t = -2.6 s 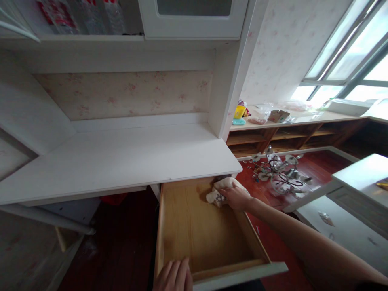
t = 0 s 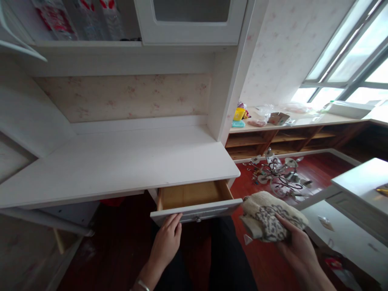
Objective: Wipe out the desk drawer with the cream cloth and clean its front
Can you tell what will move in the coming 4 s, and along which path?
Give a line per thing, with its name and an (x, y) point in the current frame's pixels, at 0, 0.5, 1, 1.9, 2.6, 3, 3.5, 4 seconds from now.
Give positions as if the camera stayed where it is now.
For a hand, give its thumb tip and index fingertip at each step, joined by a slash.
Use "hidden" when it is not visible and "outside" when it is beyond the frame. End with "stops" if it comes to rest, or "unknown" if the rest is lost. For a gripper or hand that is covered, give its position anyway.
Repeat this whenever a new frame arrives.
cream patterned cloth: (272, 217) (247, 207) (208, 197) (206, 187) (172, 199) (208, 194) (205, 188) (170, 196)
white-fronted wooden desk drawer: (196, 202) (193, 189) (186, 185) stops
left hand: (179, 222)/(183, 213) (180, 195)/(179, 185) (152, 171)/(155, 170) (144, 171)/(143, 167) stops
right hand: (273, 217)/(271, 207) (245, 206)/(243, 201) (209, 193)/(209, 190) (204, 181)/(207, 179) (174, 194)/(174, 192) (207, 190)/(208, 186) (204, 183)/(204, 179) (170, 191)/(168, 189)

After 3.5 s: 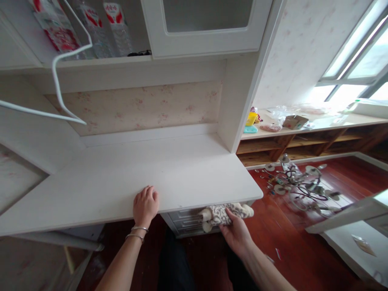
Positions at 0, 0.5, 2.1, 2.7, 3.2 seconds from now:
cream patterned cloth: (224, 214) (184, 223) (212, 216) (195, 222) (231, 211)
right hand: (223, 208)/(223, 203) (184, 216)/(182, 213) (212, 209)/(212, 205) (197, 216)/(198, 214) (228, 206)/(229, 202)

